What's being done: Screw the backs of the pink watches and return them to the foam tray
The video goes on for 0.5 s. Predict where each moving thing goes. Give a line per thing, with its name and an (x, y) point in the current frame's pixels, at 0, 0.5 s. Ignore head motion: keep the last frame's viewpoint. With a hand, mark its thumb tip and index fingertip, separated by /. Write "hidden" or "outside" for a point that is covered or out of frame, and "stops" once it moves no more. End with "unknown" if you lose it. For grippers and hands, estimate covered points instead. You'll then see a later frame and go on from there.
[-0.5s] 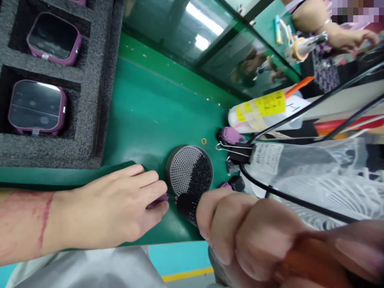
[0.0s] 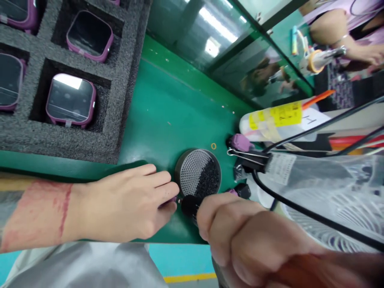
pink smartwatch: (168, 202) (160, 212)
left hand: (165, 209)/(158, 207) (152, 216)/(153, 221)

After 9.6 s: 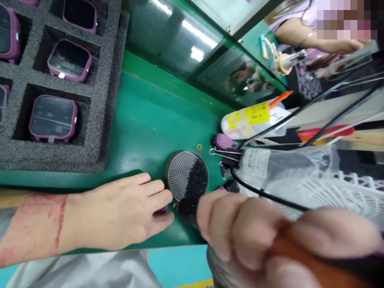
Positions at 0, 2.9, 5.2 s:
orange electric screwdriver: (285, 252) (274, 251) (286, 244)
right hand: (285, 262)/(314, 249) (196, 256)/(246, 241) (297, 259)/(332, 238)

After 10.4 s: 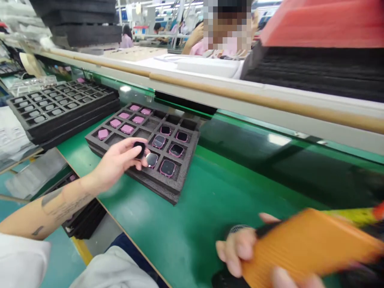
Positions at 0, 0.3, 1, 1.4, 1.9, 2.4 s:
orange electric screwdriver: hidden (218, 227) (202, 201) (204, 204) stops
round perforated screw dish: (238, 233) (238, 233) (238, 233) (270, 261) (292, 278) (283, 279)
pink smartwatch: (139, 150) (130, 133) (138, 135) (144, 136) stops
left hand: (146, 146)/(153, 149) (137, 127)/(135, 126) (148, 154)/(155, 150) (184, 270)/(202, 279) (177, 244)/(208, 251) (176, 241)/(206, 250)

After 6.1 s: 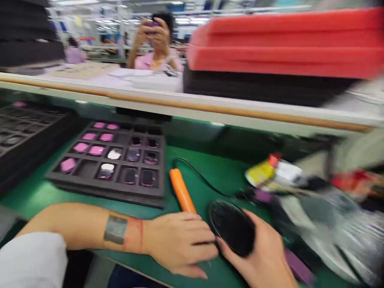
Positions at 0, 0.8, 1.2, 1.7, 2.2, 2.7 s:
left hand: (214, 284)/(210, 252) (195, 262)/(210, 246) (195, 263)/(210, 243) (198, 268)/(211, 245) (203, 272)/(212, 246) (199, 269)/(214, 245)

